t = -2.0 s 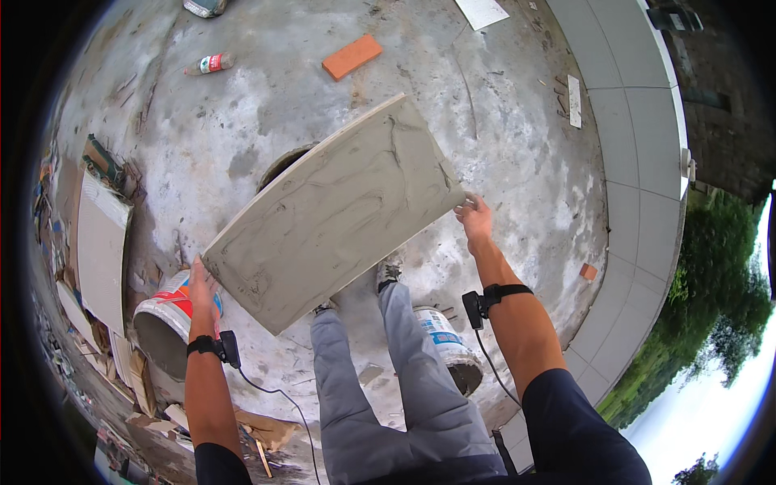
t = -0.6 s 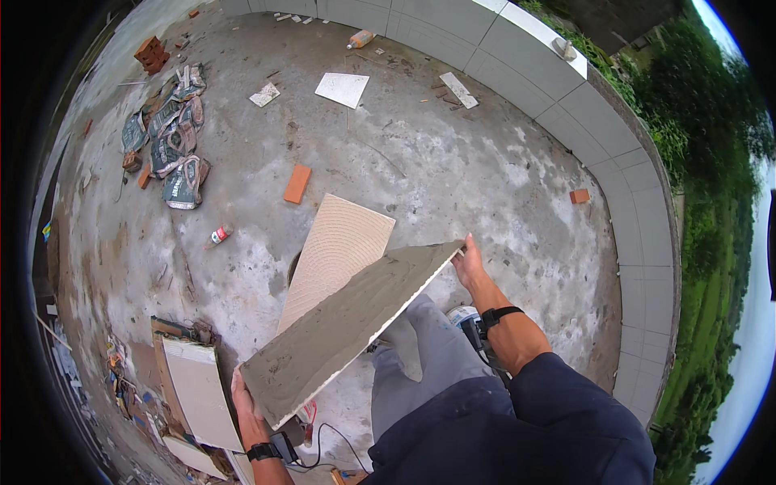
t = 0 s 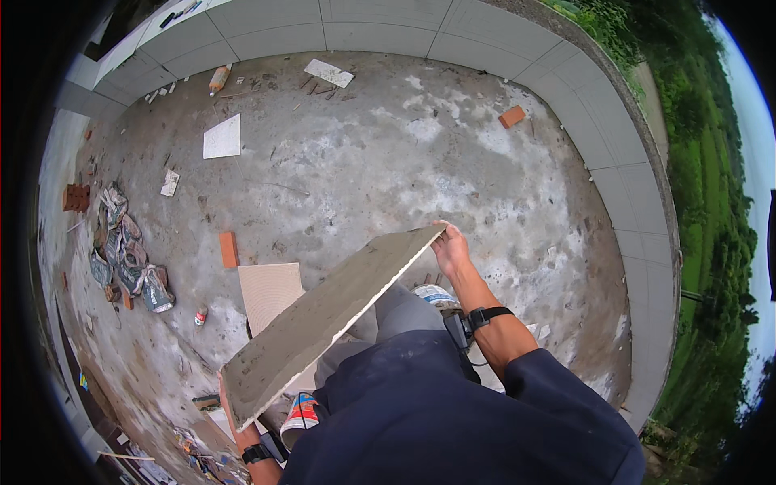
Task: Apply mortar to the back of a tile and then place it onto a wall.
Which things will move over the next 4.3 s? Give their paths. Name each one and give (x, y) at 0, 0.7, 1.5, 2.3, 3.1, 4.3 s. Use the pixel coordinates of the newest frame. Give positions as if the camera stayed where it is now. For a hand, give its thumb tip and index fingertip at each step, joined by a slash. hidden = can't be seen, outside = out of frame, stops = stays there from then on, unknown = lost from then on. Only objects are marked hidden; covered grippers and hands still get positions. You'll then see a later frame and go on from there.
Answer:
large white speckled tile with mortared back: (325, 315) (411, 120) (502, 17) outside (505, 0) (502, 2)
left hand: (226, 377)/(240, 365) (245, 119)/(261, 125) outside outside/(467, 3) (450, 7)/(455, 11) (448, 7)/(454, 12)
right hand: (449, 224)/(438, 220) (551, 148)/(550, 150) (585, 95)/(579, 98) (626, 28)/(625, 37) (567, 13)/(567, 22) (559, 16)/(561, 25)

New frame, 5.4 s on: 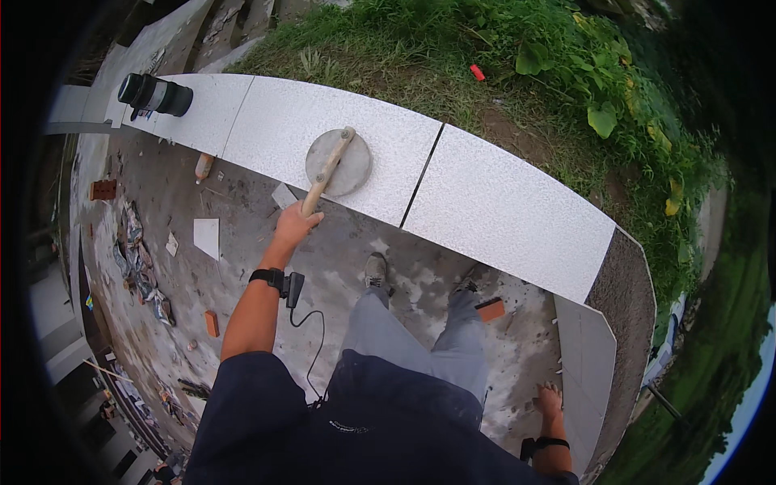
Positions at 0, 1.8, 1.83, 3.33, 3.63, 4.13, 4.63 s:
round tile beater with wooden handle: (335, 167) (515, 220) (515, 220) (571, 222) (565, 222) (557, 235) (550, 243)
right hand: (542, 385)/(547, 375) (487, 272)/(482, 278) (484, 271)/(480, 277) (545, 273)/(542, 278) (545, 267)/(543, 273) (536, 280)/(534, 287) (529, 289)/(528, 293)

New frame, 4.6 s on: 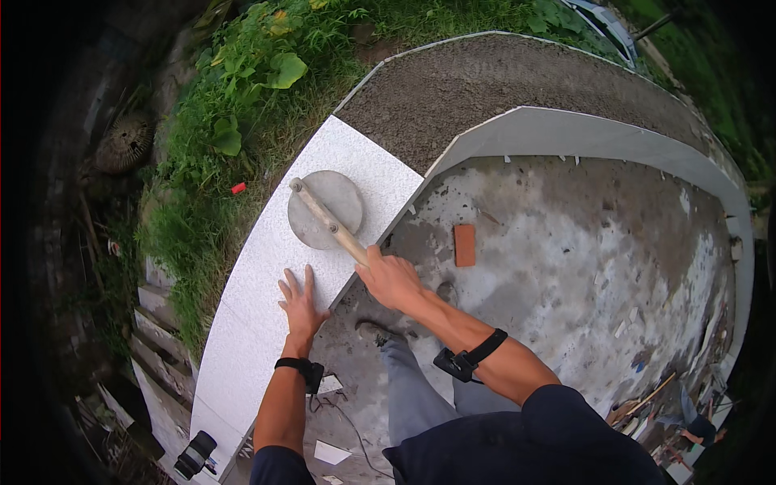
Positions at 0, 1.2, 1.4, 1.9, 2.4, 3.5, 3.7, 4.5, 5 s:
round tile beater with wooden handle: (327, 216) (328, 224) (282, 253) (269, 286) (274, 301) (271, 297) (276, 300) (278, 299) (285, 305)
left hand: (328, 318)/(308, 268) (293, 346)/(255, 313) (296, 345)/(255, 313) stops
right hand: (360, 267)/(376, 260) (366, 266)/(378, 266) (325, 305)/(340, 303) (308, 325)/(321, 320) (309, 332)/(321, 326) (307, 332)/(319, 325) (309, 333)/(322, 326) (314, 337)/(328, 332) (319, 336)/(332, 330)

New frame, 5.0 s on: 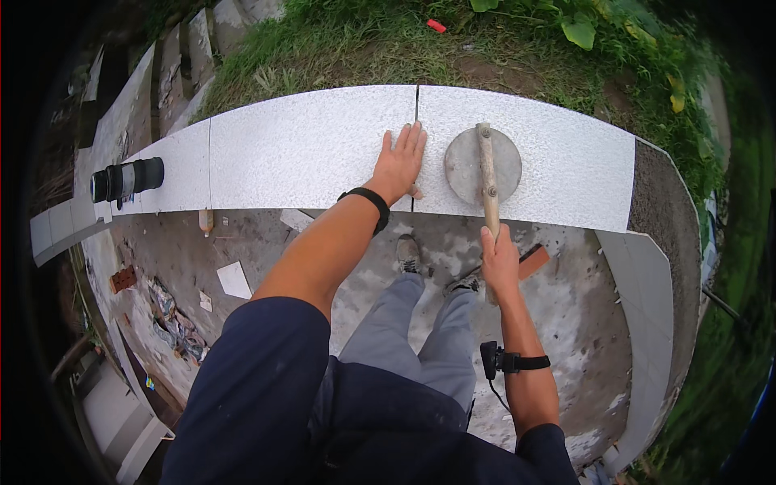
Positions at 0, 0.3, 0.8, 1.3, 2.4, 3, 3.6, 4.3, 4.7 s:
round tile beater with wooden handle: (485, 173) (485, 176) (488, 178) (492, 170) (593, 196) (575, 189) (589, 201) (584, 198) (583, 190)
right hand: (488, 230)/(494, 237) (487, 233)/(492, 240) (484, 239)/(490, 245) (489, 230)/(492, 237) (576, 252)/(573, 258) (563, 235)/(565, 240) (568, 245)/(569, 250) (565, 240)/(565, 244) (562, 242)/(562, 246)

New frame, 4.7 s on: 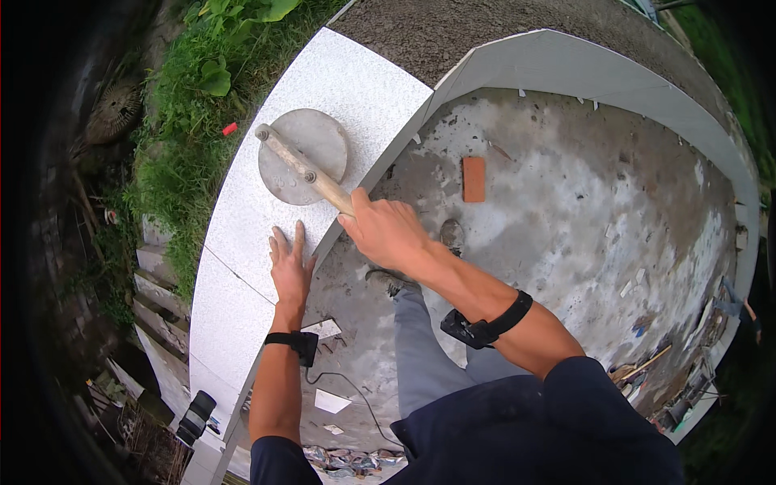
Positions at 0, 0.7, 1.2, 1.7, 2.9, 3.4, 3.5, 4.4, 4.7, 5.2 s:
round tile beater with wooden handle: (306, 164) (321, 162) (316, 154) (331, 157) (324, 192) (320, 189) (321, 191) (273, 258) (274, 260) (262, 252)
left hand: (312, 260)/(300, 223) (316, 259)/(302, 223) (314, 260)/(301, 224) (312, 260)/(300, 222) (285, 268)/(261, 235) (277, 286)/(246, 247) stops
right hand: (348, 220)/(367, 213) (363, 217)/(382, 210) (353, 212)/(374, 205) (359, 210)/(379, 205) (377, 267)/(390, 242) (352, 224)/(371, 220) (352, 227)/(373, 225) (316, 293)/(333, 286) (314, 295)/(331, 289) (309, 295)/(324, 287)

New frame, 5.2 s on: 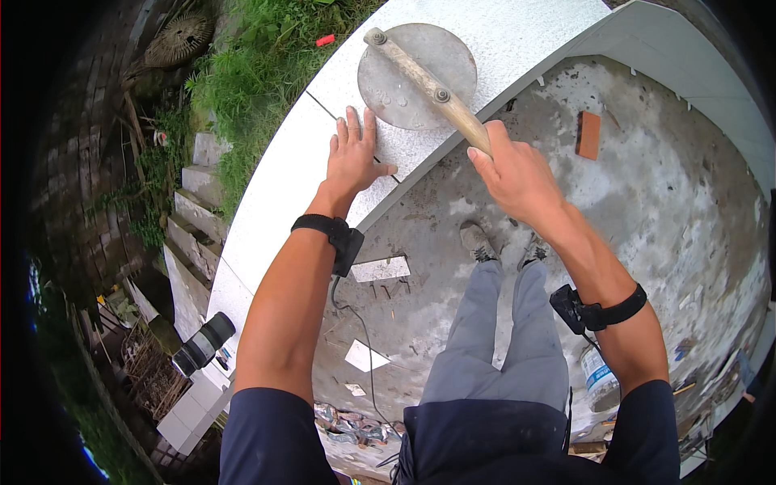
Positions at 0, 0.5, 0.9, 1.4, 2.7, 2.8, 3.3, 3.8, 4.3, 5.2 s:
round tile beater with wooden handle: (422, 81) (428, 81) (438, 88) (410, 60) (428, 79) (429, 79) (509, 75) (571, 7) outside (551, 3)
right hand: (474, 150)/(492, 149) (475, 148)/(494, 147) (480, 148)/(499, 147) (453, 111)/(473, 112) (467, 135)/(487, 134) (467, 135)/(487, 134) (546, 153)/(558, 156) (595, 70)/(602, 76) (574, 38)/(580, 41) (579, 59)/(587, 62)

